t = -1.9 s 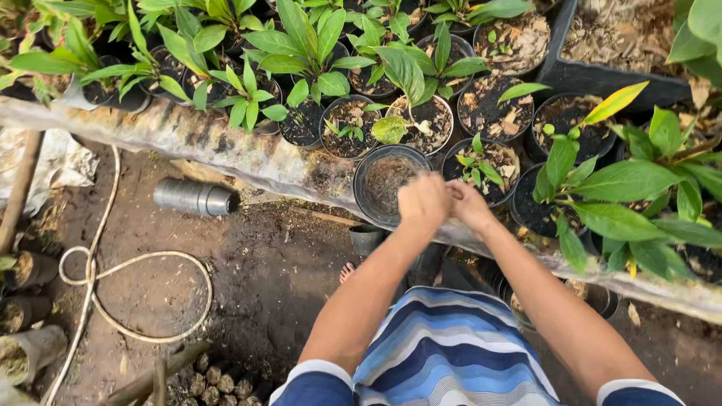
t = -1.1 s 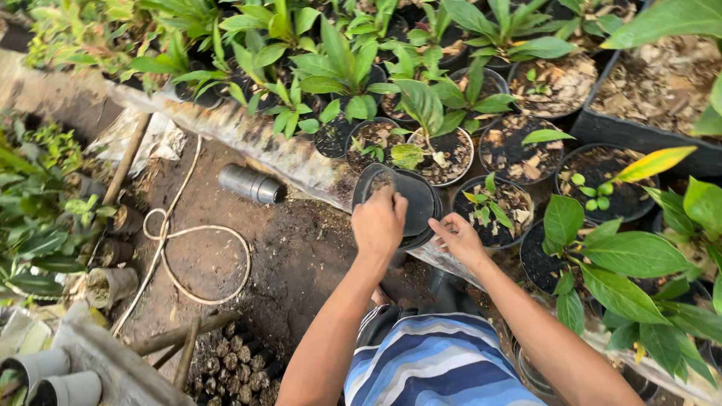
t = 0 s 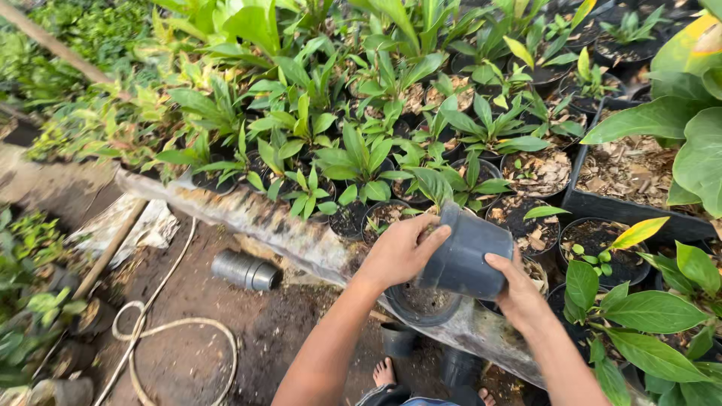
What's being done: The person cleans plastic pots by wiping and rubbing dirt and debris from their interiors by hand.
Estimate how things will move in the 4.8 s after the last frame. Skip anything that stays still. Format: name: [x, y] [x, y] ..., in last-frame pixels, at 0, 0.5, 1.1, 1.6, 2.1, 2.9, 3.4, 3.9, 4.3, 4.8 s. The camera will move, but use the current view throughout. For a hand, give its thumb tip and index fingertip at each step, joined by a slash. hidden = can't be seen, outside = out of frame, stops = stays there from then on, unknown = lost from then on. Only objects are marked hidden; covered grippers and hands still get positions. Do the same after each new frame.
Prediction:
black plastic pot: [468, 254] [447, 236] [426, 209] [449, 216] [438, 256] [424, 230] [430, 238] [437, 247] [423, 250] [423, 255]
left hand: [445, 231]/[437, 227] [401, 225]/[399, 220] [394, 220]/[390, 213] [355, 294]/[369, 288] [382, 284]/[387, 257] [420, 264]/[419, 255] [431, 258]/[424, 245] [435, 250]/[430, 251] [434, 255]/[438, 260] [440, 266]/[446, 273]
right hand: [491, 256]/[496, 234] [474, 245]/[501, 193] [424, 243]/[513, 206] [458, 245]/[532, 212] [465, 267]/[508, 215] [428, 249]/[448, 261] [441, 250]/[454, 254] [440, 254]/[446, 259] [441, 258]/[449, 266] [452, 273]/[452, 284]

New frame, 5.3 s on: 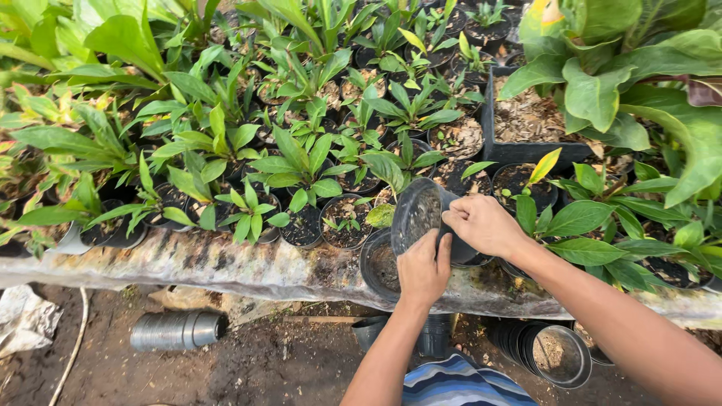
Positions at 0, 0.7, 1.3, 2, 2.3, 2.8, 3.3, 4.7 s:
black plastic pot: [434, 222] [439, 237] [392, 212] [423, 233] [422, 239] [472, 206] [487, 143] [463, 168]
left hand: [448, 236]/[441, 243] [446, 258]/[439, 255] [361, 217]/[369, 225] [423, 243]/[426, 242] [442, 246]/[442, 233] [472, 214]/[468, 213] [417, 128]/[440, 128] [497, 213]/[492, 190]
right hand: [448, 214]/[463, 222] [472, 218]/[486, 225] [538, 214]/[530, 217] [354, 378]/[357, 373] [322, 355]/[309, 329] [479, 300]/[468, 304] [494, 212]/[503, 158] [505, 177]/[517, 148]

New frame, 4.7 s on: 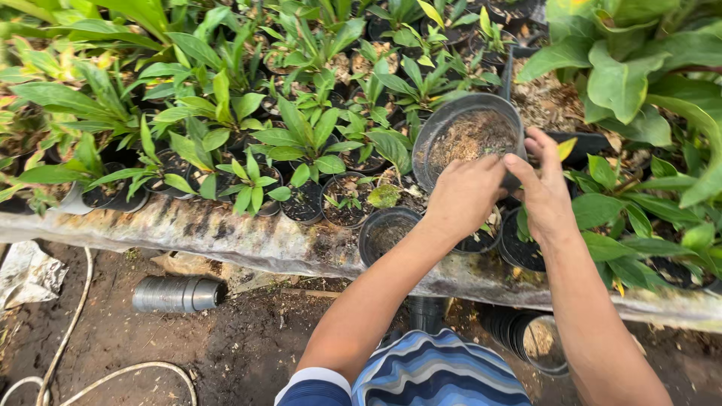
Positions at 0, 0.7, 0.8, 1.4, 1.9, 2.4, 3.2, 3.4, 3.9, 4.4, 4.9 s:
black plastic pot: [469, 147] [513, 196] [521, 193] [506, 194] [492, 211] [494, 193] [483, 180] [469, 178] [457, 170] [466, 160] [506, 169]
left hand: [501, 197]/[498, 173] [466, 196]/[465, 187] [469, 197]/[463, 191] [454, 179]/[455, 179] [455, 192]/[453, 193] [422, 210]/[426, 210] [426, 211]/[433, 197] [415, 214]/[419, 214] [413, 215]/[416, 209] [421, 203]/[425, 197] [458, 184]/[445, 193]
right hand: [513, 159]/[531, 128] [560, 203]/[536, 195] [564, 204]/[536, 196] [545, 212]/[531, 202] [462, 220]/[469, 224] [449, 223]/[456, 220] [454, 238]/[450, 221] [455, 241]/[448, 223] [448, 241]/[446, 227] [451, 228]/[444, 215] [467, 203]/[473, 202]

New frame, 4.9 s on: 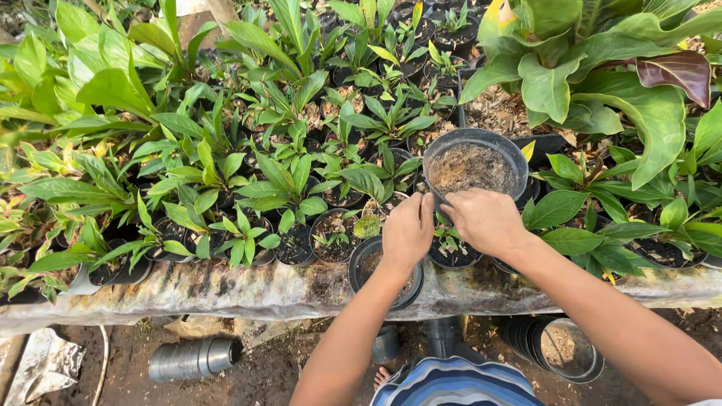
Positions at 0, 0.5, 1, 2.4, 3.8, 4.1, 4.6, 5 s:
black plastic pot: [474, 173] [460, 174] [503, 139] [450, 182] [450, 169] [447, 163] [421, 164] [449, 169]
left hand: [432, 194]/[424, 204] [435, 206]/[425, 227] [374, 196]/[374, 215] [413, 161]/[417, 158] [415, 176]/[409, 173] [400, 190]/[402, 181] [393, 207]/[395, 208] [412, 198]/[403, 193]
right hand: [446, 210]/[452, 207] [455, 213]/[459, 207] [501, 188]/[510, 178] [412, 214]/[424, 174] [416, 186]/[422, 184] [419, 197]/[430, 195] [431, 224]/[427, 219] [423, 211]/[432, 208]

